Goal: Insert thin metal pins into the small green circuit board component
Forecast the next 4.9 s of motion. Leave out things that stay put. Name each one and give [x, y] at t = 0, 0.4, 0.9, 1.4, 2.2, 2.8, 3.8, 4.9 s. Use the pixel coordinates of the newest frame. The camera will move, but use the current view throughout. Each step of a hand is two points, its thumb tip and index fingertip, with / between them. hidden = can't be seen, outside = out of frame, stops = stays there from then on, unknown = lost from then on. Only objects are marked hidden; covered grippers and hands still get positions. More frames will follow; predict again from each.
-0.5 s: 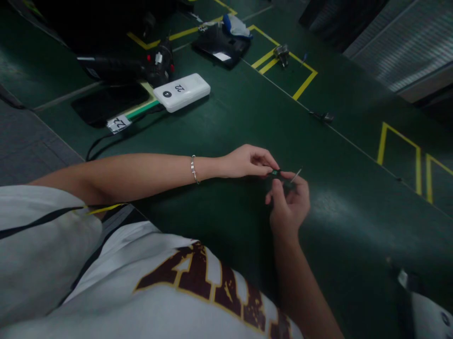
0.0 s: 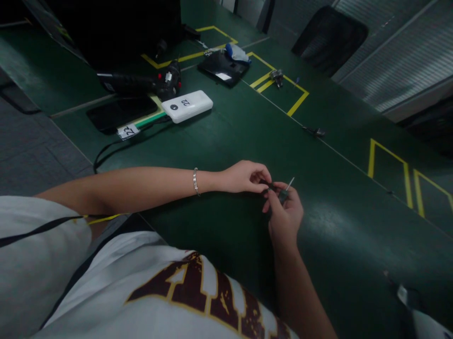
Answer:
small green circuit board: [270, 187] [276, 189] [269, 187] [274, 186] [279, 184] [284, 182] [279, 173] [278, 175]
small green-handled screwdriver: [286, 191] [287, 191] [285, 190] [288, 191] [294, 189] [299, 189] [290, 184] [287, 186]
small black plastic housing: [270, 186] [275, 188] [268, 186] [274, 185] [277, 182] [284, 180] [281, 176] [280, 178]
left hand: [267, 192]/[274, 186] [269, 193]/[275, 187] [267, 194]/[272, 187] [271, 192]/[275, 186] [275, 189]/[280, 180] [285, 189]/[290, 182] [280, 177]/[286, 177] [284, 183]/[284, 180]
right hand: [268, 191]/[275, 184] [271, 190]/[281, 185] [268, 189]/[278, 183] [271, 188]/[279, 182] [276, 186]/[281, 181] [285, 183]/[284, 183] [288, 192]/[284, 179] [284, 193]/[279, 182]

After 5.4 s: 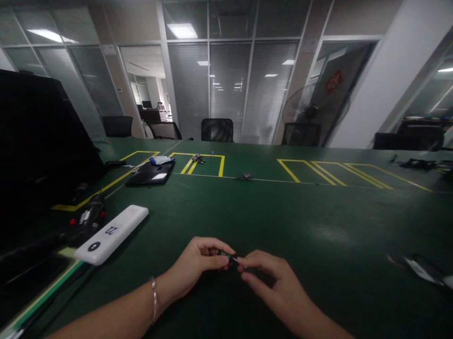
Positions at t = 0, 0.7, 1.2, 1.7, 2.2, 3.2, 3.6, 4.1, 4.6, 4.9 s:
small green circuit board: [228, 256] [223, 242] [231, 248] [231, 255] [231, 257] [230, 254] [240, 280] [244, 274] [248, 268] [251, 265]
small green-handled screwdriver: [242, 265] [248, 258] [247, 255] [247, 261] [247, 262] [252, 256] [255, 254] [252, 259] [251, 258] [256, 256]
small black plastic housing: [231, 260] [222, 236] [235, 247] [235, 257] [235, 257] [233, 252] [235, 256] [236, 261] [238, 266] [235, 258]
left hand: [231, 262]/[235, 253] [230, 247]/[231, 236] [231, 254]/[240, 242] [233, 258]/[241, 251] [233, 260]/[242, 254] [234, 259]/[241, 252] [243, 289]/[245, 282] [248, 295]/[246, 277] [239, 281]/[243, 262] [238, 275]/[241, 250]
right hand: [242, 272]/[233, 266] [248, 266]/[239, 253] [248, 268]/[239, 253] [248, 270]/[238, 258] [249, 271]/[238, 262] [253, 262]/[244, 253] [255, 260]/[248, 254] [255, 272]/[247, 262] [262, 282]/[249, 267] [253, 272]/[250, 261]

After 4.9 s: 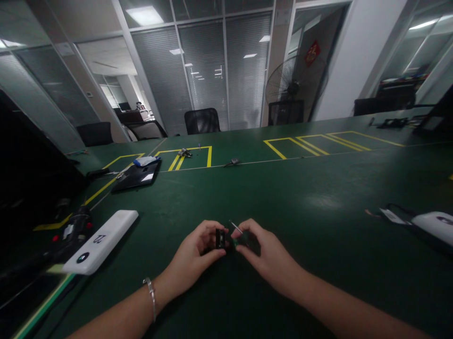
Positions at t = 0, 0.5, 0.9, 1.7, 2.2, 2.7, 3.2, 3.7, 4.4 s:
small green circuit board: [237, 243] [234, 245] [231, 248] [230, 251] [227, 252] [224, 243] [224, 239] [222, 238] [221, 242]
small green-handled screwdriver: [242, 234] [240, 237] [239, 240] [242, 236] [240, 238] [240, 235] [239, 241] stops
small black plastic housing: [221, 239] [226, 246] [226, 249] [229, 247] [227, 248] [226, 239] [226, 238] [225, 238] [225, 242]
left hand: [226, 255]/[226, 231] [232, 262]/[232, 238] [235, 264]/[234, 242] [232, 257]/[237, 242] [230, 258]/[237, 246] [229, 246]/[230, 231] [222, 238]/[229, 233] [224, 242]/[228, 234] [225, 249]/[228, 240]
right hand: [240, 249]/[235, 239] [236, 252]/[236, 244] [235, 255]/[233, 247] [239, 248]/[238, 247] [239, 250]/[238, 249] [240, 241]/[235, 245] [240, 242]/[235, 249] [241, 241]/[236, 246] [237, 243]/[233, 251]

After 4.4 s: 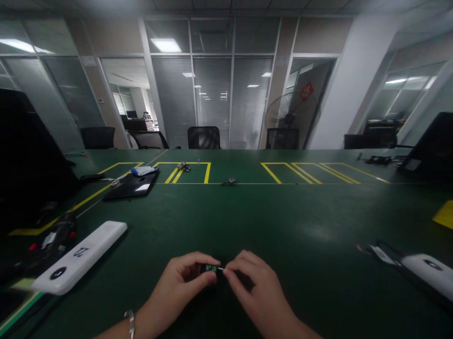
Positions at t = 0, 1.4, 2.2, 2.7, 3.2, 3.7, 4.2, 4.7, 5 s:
small green circuit board: [211, 268] [213, 265] [210, 266] [209, 269] [210, 270] [210, 267] [220, 296] [224, 293] [224, 292]
small green-handled screwdriver: [227, 271] [228, 270] [229, 272] [227, 274] [227, 274] [229, 266] [229, 267] [232, 272] [233, 282]
small black plastic housing: [215, 268] [216, 261] [214, 266] [213, 269] [213, 271] [214, 270] [213, 278] [211, 286] [211, 295]
left hand: [215, 277]/[219, 267] [213, 266]/[218, 255] [214, 273]/[223, 264] [214, 274]/[222, 269] [215, 274]/[223, 269] [213, 273]/[218, 266] [219, 294]/[231, 304] [220, 301]/[218, 286] [227, 336]/[218, 287]
right hand: [228, 271]/[223, 280] [229, 271]/[224, 279] [230, 271]/[224, 278] [229, 275]/[223, 282] [228, 274]/[222, 282] [231, 266]/[225, 274] [229, 267]/[224, 274] [229, 281]/[222, 279] [233, 299]/[222, 284]

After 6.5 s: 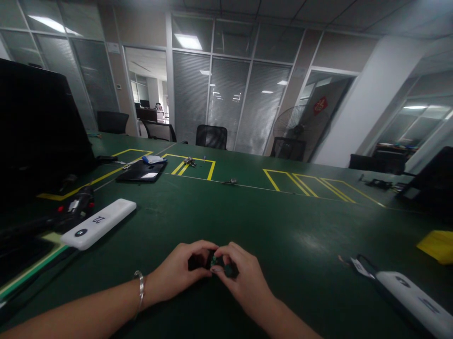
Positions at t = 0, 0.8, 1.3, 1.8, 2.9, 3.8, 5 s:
small green circuit board: [214, 261] [215, 259] [215, 256] [210, 251] [210, 251] [209, 246] [206, 250]
small green-handled screwdriver: [224, 266] [227, 265] [229, 262] [225, 260] [226, 257] [222, 252] [221, 254]
small black plastic housing: [210, 260] [211, 257] [212, 254] [211, 254] [212, 255] [211, 248] [210, 251]
left hand: [211, 276]/[220, 253] [214, 272]/[222, 246] [216, 268]/[222, 245] [214, 259]/[219, 246] [212, 250]/[217, 245] [207, 244]/[216, 242] [212, 256]/[220, 249]
right hand: [217, 266]/[216, 262] [217, 265]/[216, 259] [218, 261]/[216, 255] [213, 267]/[211, 256] [222, 254]/[216, 264] [221, 256]/[215, 252] [221, 257]/[215, 254]

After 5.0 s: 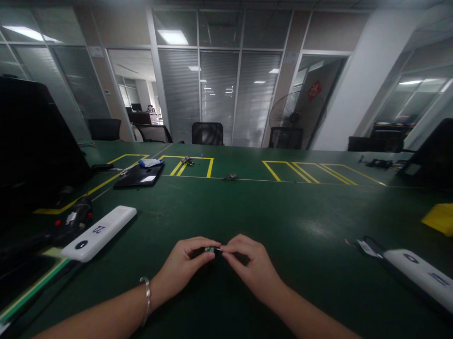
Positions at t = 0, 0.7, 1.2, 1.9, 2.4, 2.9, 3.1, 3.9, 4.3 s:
small green circuit board: [210, 250] [207, 247] [210, 247] [213, 249] [213, 249] [214, 250] [214, 251] [218, 274] [221, 264]
small green-handled screwdriver: [225, 251] [226, 248] [227, 248] [226, 251] [226, 252] [226, 252] [226, 252] [231, 244] [228, 255]
left hand: [216, 254]/[224, 246] [212, 249]/[211, 234] [213, 250]/[219, 238] [213, 254]/[223, 244] [213, 252]/[223, 246] [216, 255]/[226, 246] [218, 255]/[227, 248] [220, 264]/[227, 272] [222, 279]/[216, 263]
right hand: [225, 254]/[219, 253] [226, 253]/[219, 248] [227, 251]/[219, 247] [227, 253]/[219, 250] [227, 253]/[219, 252] [227, 254]/[219, 254] [228, 254]/[220, 254] [230, 247]/[223, 245] [235, 267]/[227, 256]

